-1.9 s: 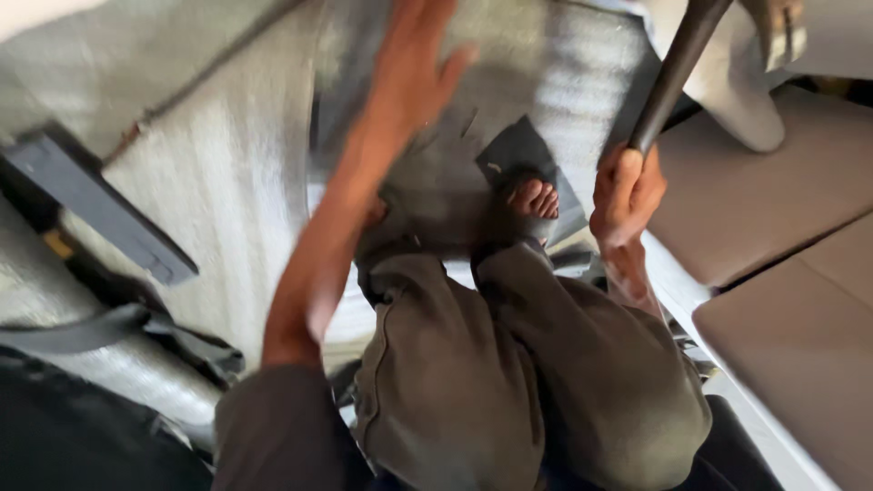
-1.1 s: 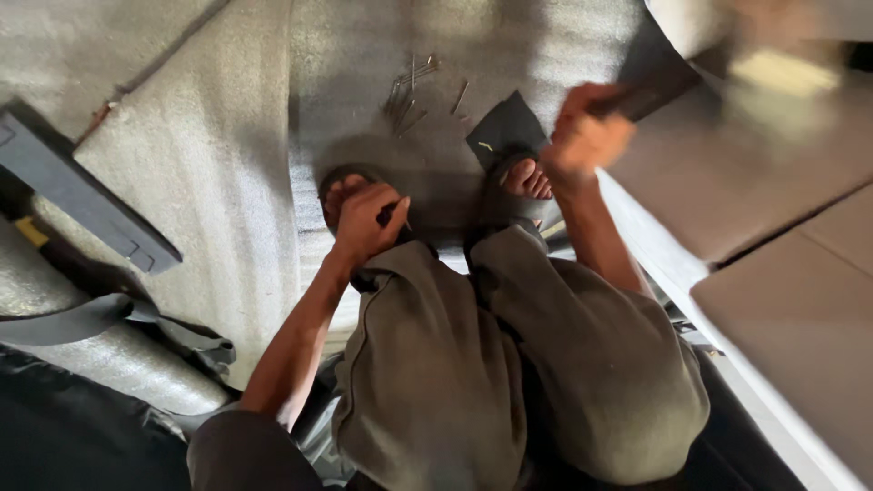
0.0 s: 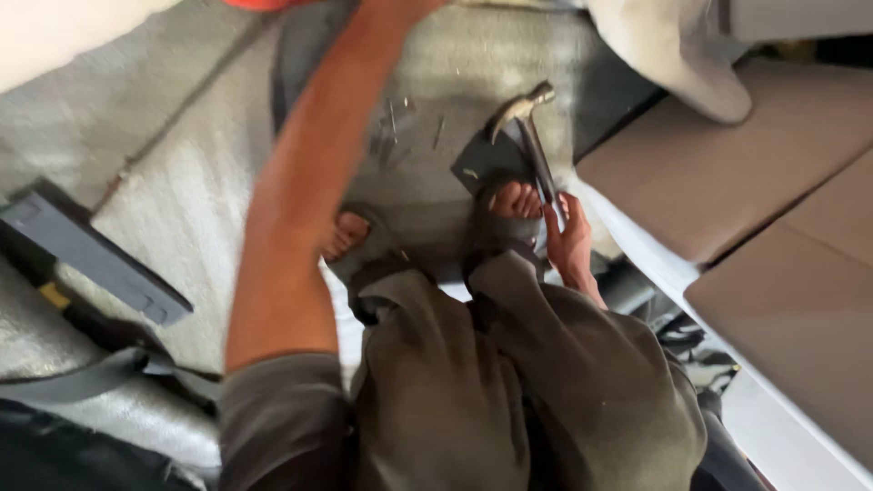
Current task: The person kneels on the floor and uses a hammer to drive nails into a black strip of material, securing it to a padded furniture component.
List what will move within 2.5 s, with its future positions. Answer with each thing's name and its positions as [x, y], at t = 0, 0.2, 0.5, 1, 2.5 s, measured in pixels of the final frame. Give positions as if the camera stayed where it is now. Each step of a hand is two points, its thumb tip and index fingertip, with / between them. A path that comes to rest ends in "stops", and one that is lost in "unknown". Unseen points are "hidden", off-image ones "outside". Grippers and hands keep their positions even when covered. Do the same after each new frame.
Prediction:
black fabric-covered strip with orange underside: hidden hidden [437, 88] [521, 110] hidden
right hand: [548, 205]/[561, 191] [541, 203]/[555, 189] [540, 205]/[555, 190] [478, 161]/[470, 153] [451, 145]/[438, 125]

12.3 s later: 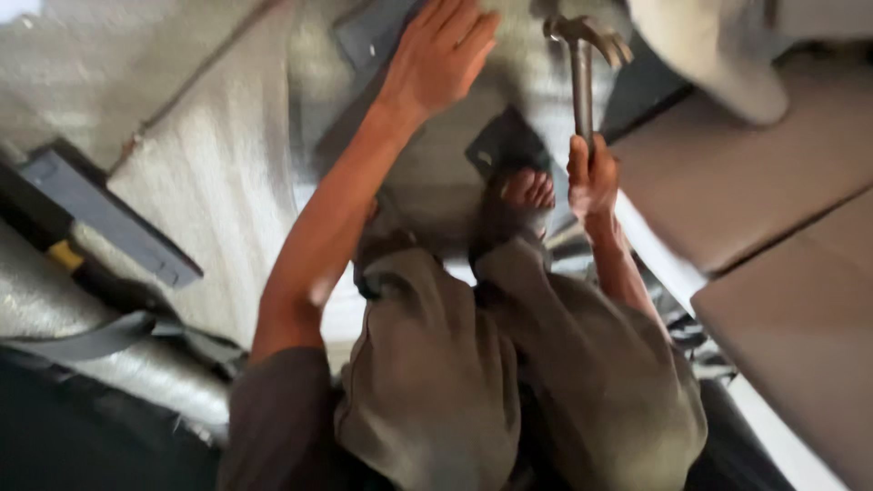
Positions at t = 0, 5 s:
claw hammer: [582, 79] [614, 43]
left hand: [479, 38]/[482, 19] [476, 6]/outside
right hand: [580, 134]/[578, 149] [568, 110]/[554, 119]

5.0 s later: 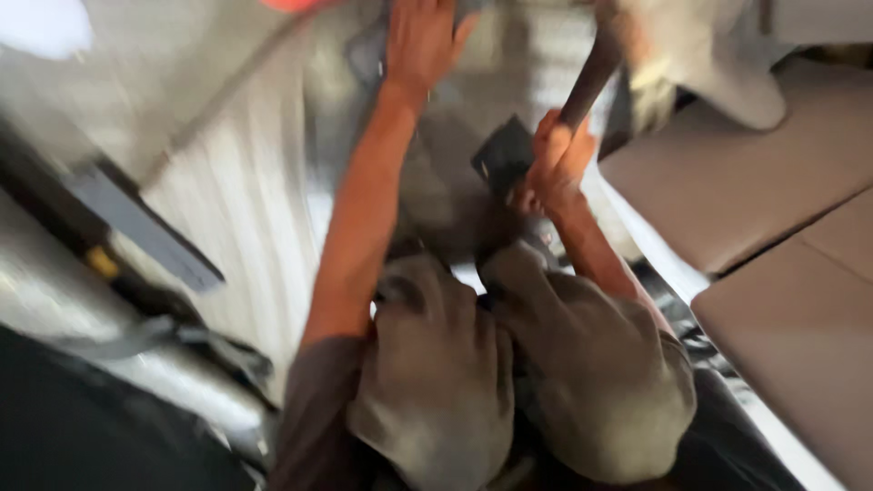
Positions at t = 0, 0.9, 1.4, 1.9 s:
claw hammer: [600, 61] [631, 21] outside [596, 13]
black fabric-covered strip with orange underside: [385, 41] outside outside outside
left hand: [472, 30]/[451, 7] [477, 6]/outside outside outside
right hand: [559, 124]/[547, 132] [555, 100]/[554, 114] [557, 63]/[551, 83] [572, 85]/[559, 115]

